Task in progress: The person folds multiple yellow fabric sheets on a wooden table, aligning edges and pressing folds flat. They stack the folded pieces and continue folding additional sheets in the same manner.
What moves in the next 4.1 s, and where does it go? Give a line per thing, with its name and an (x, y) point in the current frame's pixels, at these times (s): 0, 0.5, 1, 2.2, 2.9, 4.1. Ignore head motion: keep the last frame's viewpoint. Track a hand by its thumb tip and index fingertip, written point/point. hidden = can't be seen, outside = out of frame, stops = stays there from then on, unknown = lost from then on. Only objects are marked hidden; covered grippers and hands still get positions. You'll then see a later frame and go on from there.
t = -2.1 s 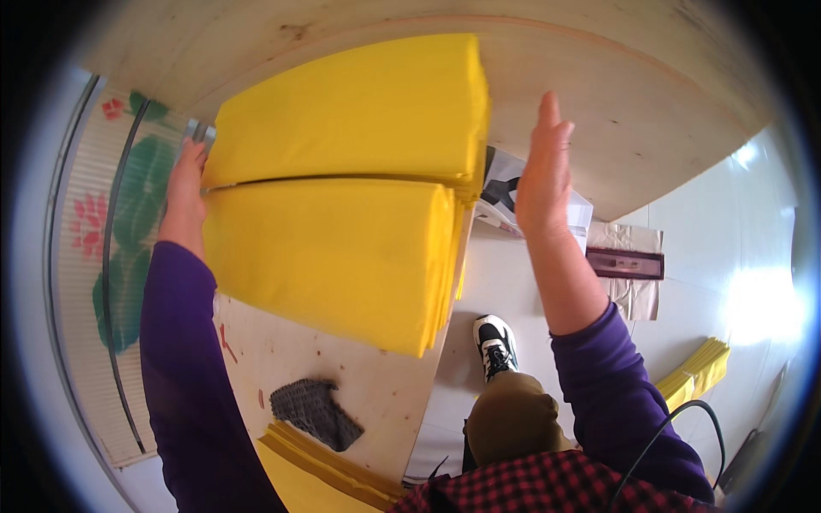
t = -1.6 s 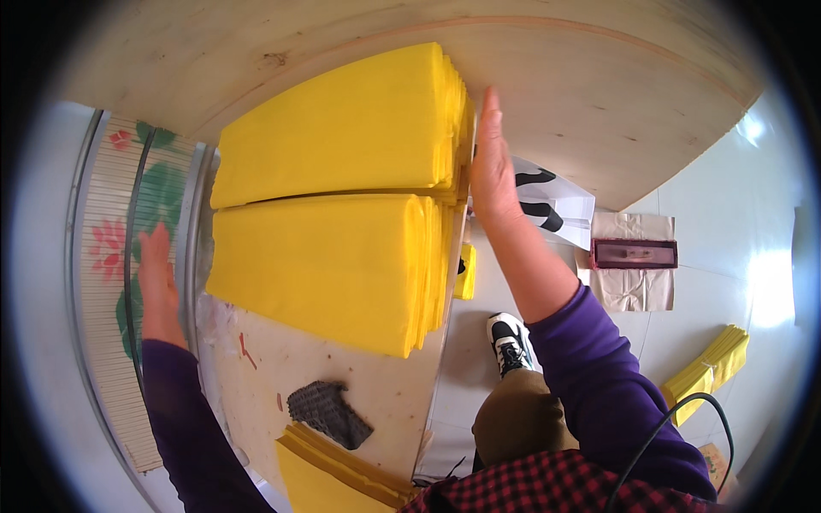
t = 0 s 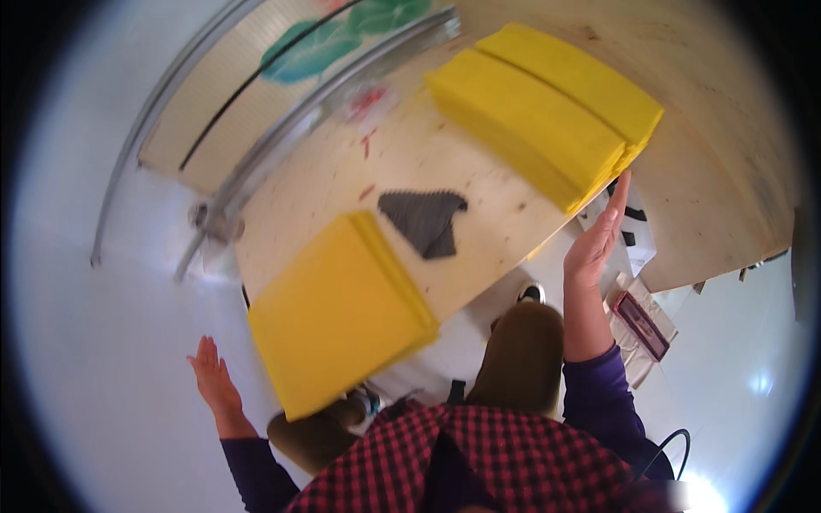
grey textured cloth: (426, 219) (416, 210) (439, 202) (425, 225) stops
left hand: (186, 356)/(202, 336) (243, 417)/(252, 401) (259, 396)/(264, 378) (263, 373)/(269, 352) (269, 367)/(275, 347) (278, 347)/(277, 340)
right hand: (613, 207)/(627, 174) (423, 236)/(411, 214) (434, 204)/(446, 208) (428, 278)/(425, 254) (423, 305)/(423, 273) (376, 280)/(371, 270)

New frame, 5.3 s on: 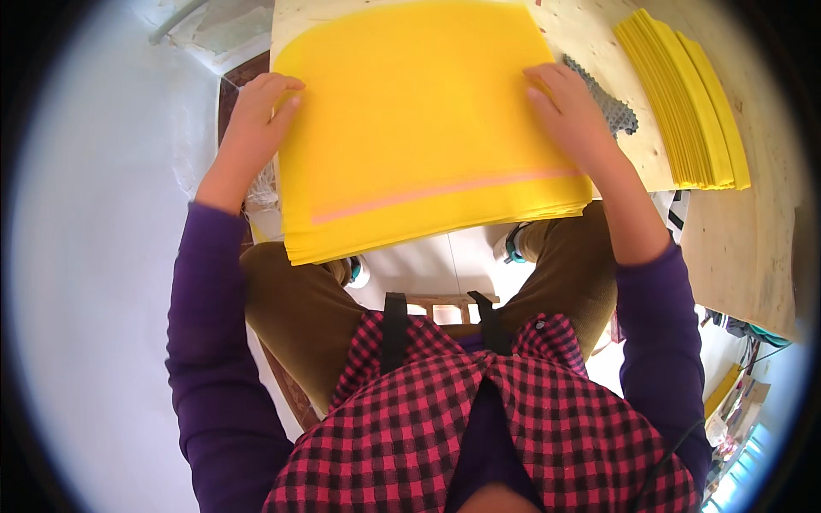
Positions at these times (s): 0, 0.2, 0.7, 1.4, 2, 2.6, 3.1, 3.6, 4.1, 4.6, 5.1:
left hand: (299, 106)/(301, 90) (314, 123)/(316, 106) (305, 121)/(309, 110) (286, 125)/(293, 117) (295, 153)/(301, 141) (301, 186)/(302, 160) (293, 180)/(295, 164) (293, 173)/(295, 163) (290, 177)/(292, 167) (295, 181)/(296, 172) (299, 193)/(300, 177)
right hand: (535, 98)/(533, 77) (535, 114)/(532, 94) (531, 109)/(530, 88) (547, 104)/(546, 90) (549, 114)/(548, 96) (561, 134)/(561, 115) (563, 127)/(563, 120) (565, 124)/(567, 120) (569, 126)/(571, 121) (570, 132)/(570, 126) (570, 133)/(569, 127)

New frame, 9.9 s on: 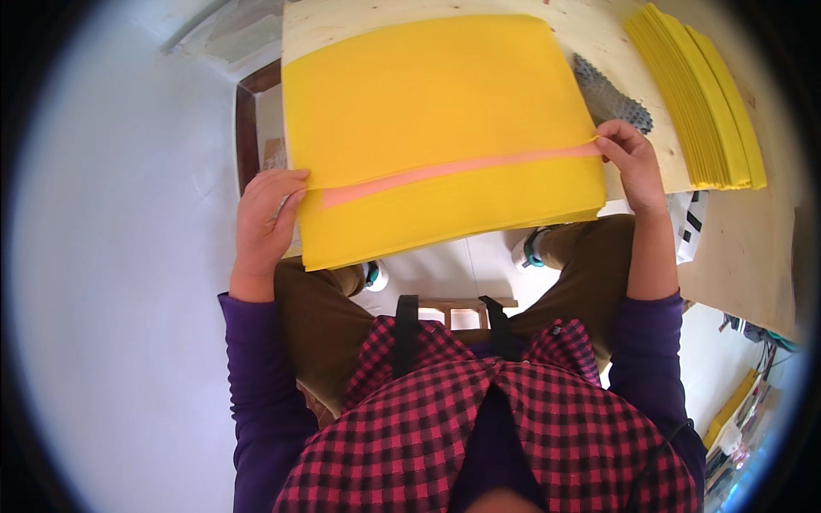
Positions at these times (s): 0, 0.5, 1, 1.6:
left hand: (301, 190)/(300, 185) (307, 201)/(306, 193) (272, 179)/(267, 145) (264, 146)/(278, 122)
right hand: (598, 140)/(596, 137) (599, 140)/(598, 137) (649, 113)/(609, 92) (614, 109)/(579, 92)

